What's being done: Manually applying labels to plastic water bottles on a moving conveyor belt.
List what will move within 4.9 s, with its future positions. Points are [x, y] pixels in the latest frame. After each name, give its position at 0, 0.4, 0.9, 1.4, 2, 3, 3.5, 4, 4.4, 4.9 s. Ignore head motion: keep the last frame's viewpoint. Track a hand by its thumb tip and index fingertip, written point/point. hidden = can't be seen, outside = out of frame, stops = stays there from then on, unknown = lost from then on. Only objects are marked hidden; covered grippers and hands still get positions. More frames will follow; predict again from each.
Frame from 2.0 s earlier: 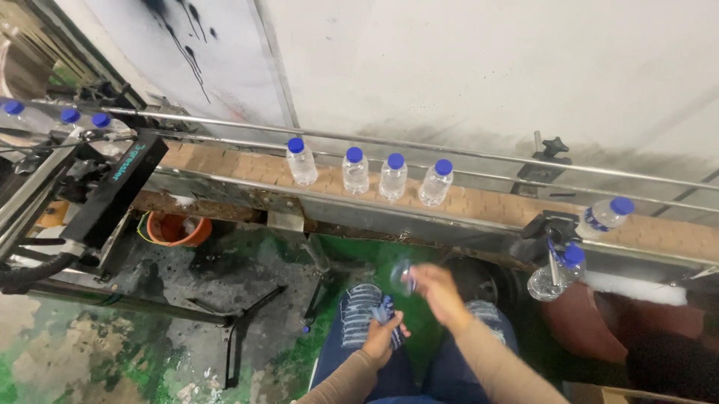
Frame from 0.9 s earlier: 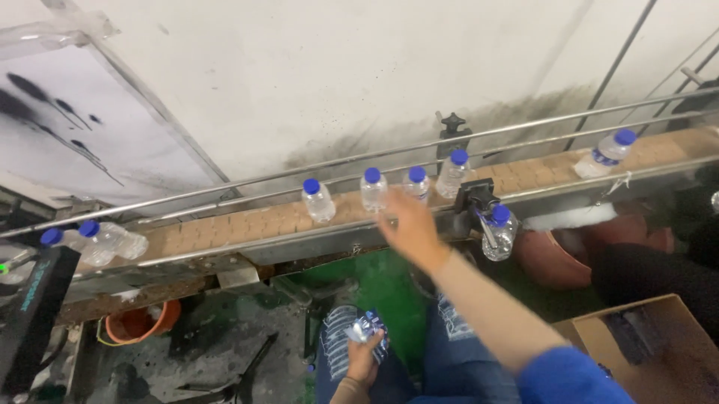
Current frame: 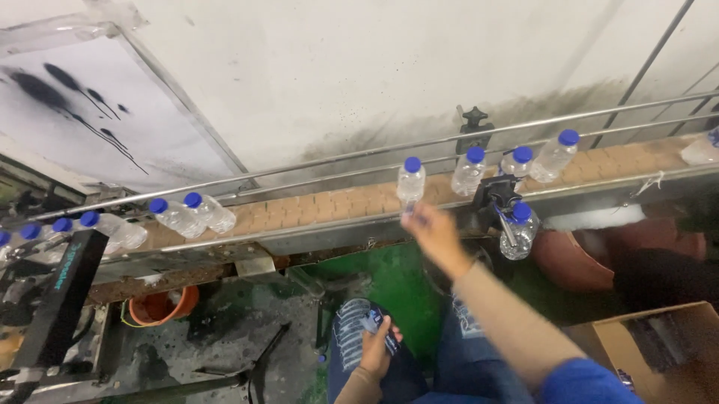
blue sleeve label: [411, 212] [435, 175] [566, 161] [566, 161] [566, 161] [566, 161] hidden hidden hidden hidden
blue sleeve label: hidden hidden hidden [379, 292] [360, 187] [593, 155] stops
blue sleeve label: hidden hidden hidden hidden hidden [379, 290] [389, 179] [474, 173] stops
blue sleeve label: hidden hidden hidden hidden hidden hidden hidden hidden [384, 312] [420, 159]
left hand: [388, 317]/[389, 321] [386, 320]/[389, 312] [396, 322]/[389, 314] [379, 312]/[383, 314] [385, 321]/[388, 313] [376, 313]/[377, 311] [377, 320]/[381, 310] [392, 321]/[384, 313] [377, 313]/[376, 309] [382, 313]/[384, 319]
right hand: [402, 219]/[401, 210] [449, 174]/[432, 160] [419, 217]/[419, 205] [379, 284]/[377, 286] [370, 185]/[356, 175] [372, 277]/[369, 282] [390, 182]/[377, 170] [392, 213]/[389, 189] [377, 309]/[377, 314] [405, 170]/[401, 154]

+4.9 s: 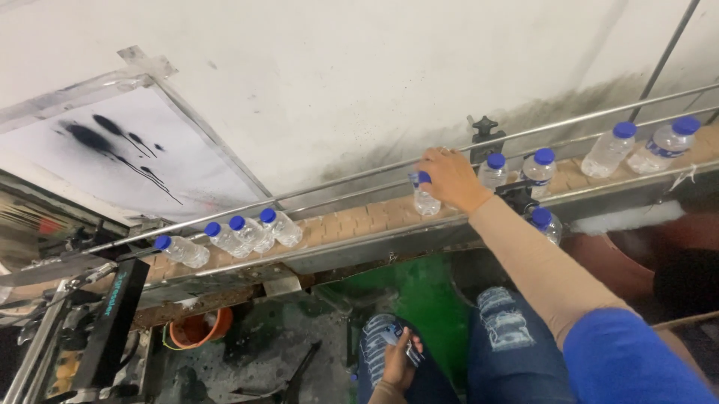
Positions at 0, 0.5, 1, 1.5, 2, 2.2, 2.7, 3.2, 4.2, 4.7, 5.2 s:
stack of blue sleeve labels: [404, 345] [408, 344] [402, 343] [399, 339] [403, 344] [406, 343] [405, 345] [405, 345] [432, 362] [430, 351] [434, 341]
blue sleeve label: [420, 180] [460, 186] [537, 168] [537, 168] [537, 168] [537, 168] [537, 168] [537, 168] [537, 168] hidden hidden
blue sleeve label: hidden hidden [406, 330] [389, 311] [357, 186] [371, 198] [430, 196] outside stops
left hand: [408, 329]/[410, 334] [412, 336]/[417, 325] [416, 334]/[409, 325] [403, 327]/[401, 323] [404, 327]/[408, 331] [407, 326]/[408, 331] [408, 327]/[411, 331] [404, 331]/[406, 328] [445, 353]/[448, 336] [431, 345]/[435, 352] [433, 341]/[438, 339]
right hand: [419, 185]/[414, 169] [458, 208]/[445, 159] [406, 339]/[415, 331] [387, 299]/[388, 307] [371, 192]/[357, 179] [376, 211]/[383, 194] [434, 194]/[425, 176] [425, 278]/[427, 278] [438, 382]/[416, 329] [434, 373]/[419, 317] [437, 366]/[426, 309]

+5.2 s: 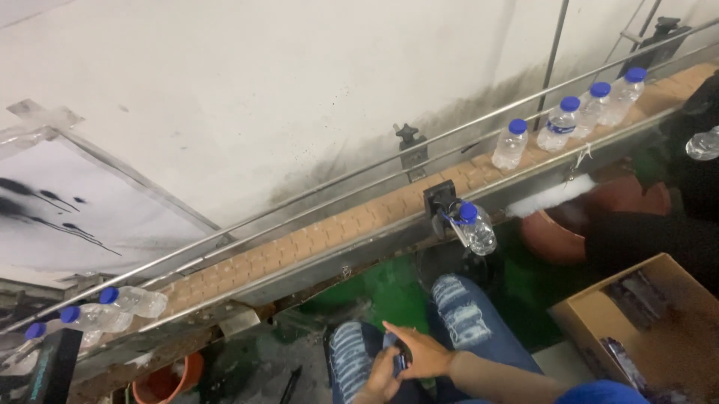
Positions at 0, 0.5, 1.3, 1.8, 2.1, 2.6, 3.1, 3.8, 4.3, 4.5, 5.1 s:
blue sleeve label: hidden hidden hidden hidden hidden hidden hidden [402, 319] [306, 234] [284, 215] [352, 213]
left hand: [399, 350]/[403, 346] [397, 348]/[400, 345] [401, 337]/[401, 340] [402, 335]/[404, 336] [401, 336]/[406, 340] [399, 332]/[403, 340] [398, 342]/[403, 339] [403, 339]/[403, 337] stops
right hand: [398, 377]/[381, 321] [393, 347]/[384, 318] [411, 317]/[405, 322] [397, 330]/[396, 340] [400, 335]/[396, 339] [398, 334]/[397, 338] [401, 333]/[396, 339] [397, 320]/[402, 317] [332, 239]/[330, 231] [320, 213]/[322, 210] [374, 199]/[365, 190]

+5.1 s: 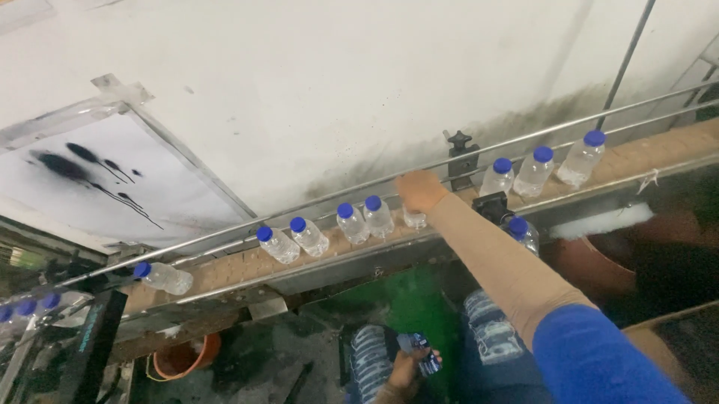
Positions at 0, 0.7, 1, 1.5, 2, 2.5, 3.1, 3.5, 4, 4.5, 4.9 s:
stack of blue sleeve labels: [420, 351] [405, 353] [402, 348] [401, 350] [405, 350] [413, 345] [412, 343] [412, 348] stops
blue sleeve label: [412, 208] [556, 173] [556, 173] [556, 173] [556, 173] [556, 173] hidden hidden hidden hidden hidden
blue sleeve label: hidden hidden [415, 336] [402, 209] [431, 208] [425, 222] [425, 222] [425, 222] [425, 222] [425, 222] hidden
blue sleeve label: hidden hidden hidden hidden hidden hidden [409, 354] [435, 329] [427, 337] [394, 285] [368, 215]
left hand: [428, 345]/[428, 343] [418, 342]/[413, 336] [405, 337]/[410, 336] [408, 333]/[414, 346] [412, 336]/[414, 339] [423, 346]/[426, 346] [422, 337]/[416, 333] [421, 336]/[422, 340] [417, 343]/[417, 336] [422, 344]/[417, 343] [424, 347]/[416, 343]
right hand: [414, 199]/[406, 190] [402, 340]/[402, 302] [409, 335]/[414, 335] [390, 206]/[390, 205] [434, 204]/[430, 203] [414, 273]/[408, 252] [435, 334]/[434, 334] [453, 309]/[445, 311] [444, 318]/[442, 318] [418, 273]/[419, 275] [397, 207]/[384, 179]

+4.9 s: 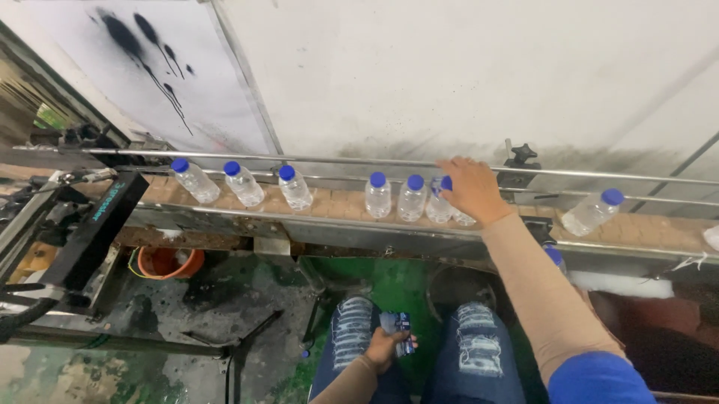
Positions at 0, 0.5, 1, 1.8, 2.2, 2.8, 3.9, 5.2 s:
stack of blue sleeve labels: [398, 332] [395, 330] [382, 328] [387, 328] [385, 330] [399, 341] [397, 335] [392, 330]
blue sleeve label: [440, 185] [518, 195] [635, 209] [635, 209] [635, 209] [635, 209] hidden hidden
blue sleeve label: hidden hidden [392, 318] [436, 202] [479, 209] [479, 209] [479, 209] hidden
left hand: [407, 332]/[398, 327] [406, 326]/[405, 320] [395, 315]/[396, 313] [401, 318]/[399, 324] [398, 320]/[396, 324] [411, 344]/[410, 347] [402, 329]/[405, 331] [407, 325]/[408, 328]
right hand: [438, 193]/[435, 161] [447, 207]/[459, 179] [397, 310]/[393, 314] [440, 208]/[431, 191] [436, 236]/[429, 221] [395, 374]/[399, 308] [401, 355]/[404, 303] [402, 350]/[398, 331]

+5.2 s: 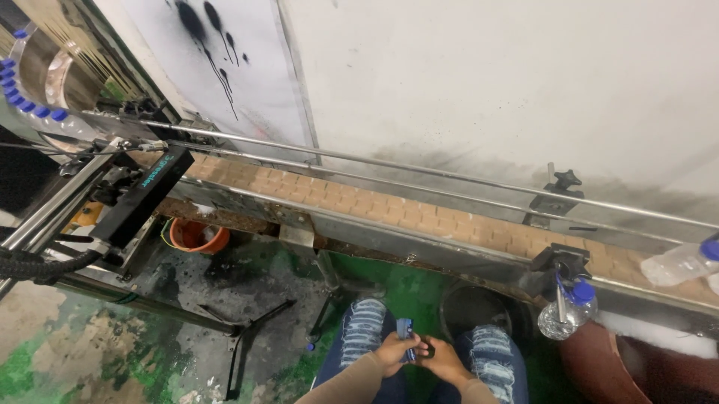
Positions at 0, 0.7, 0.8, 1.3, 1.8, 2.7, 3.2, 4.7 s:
stack of blue sleeve labels: [406, 339] [409, 340] [409, 341] [414, 344] [412, 344] [412, 341] [404, 334] outside
left hand: [421, 336]/[422, 340] [421, 344]/[421, 343] [420, 345]/[421, 344] [425, 349]/[425, 350] [421, 351]/[423, 350] [424, 346]/[424, 348] [420, 331]/[418, 336] outside
right hand: [413, 360]/[411, 341] [412, 360]/[418, 323] [418, 359]/[417, 320] [420, 356]/[413, 337] [418, 351]/[420, 360] [420, 349]/[427, 356] [421, 342]/[417, 330] [491, 309]/[490, 312]

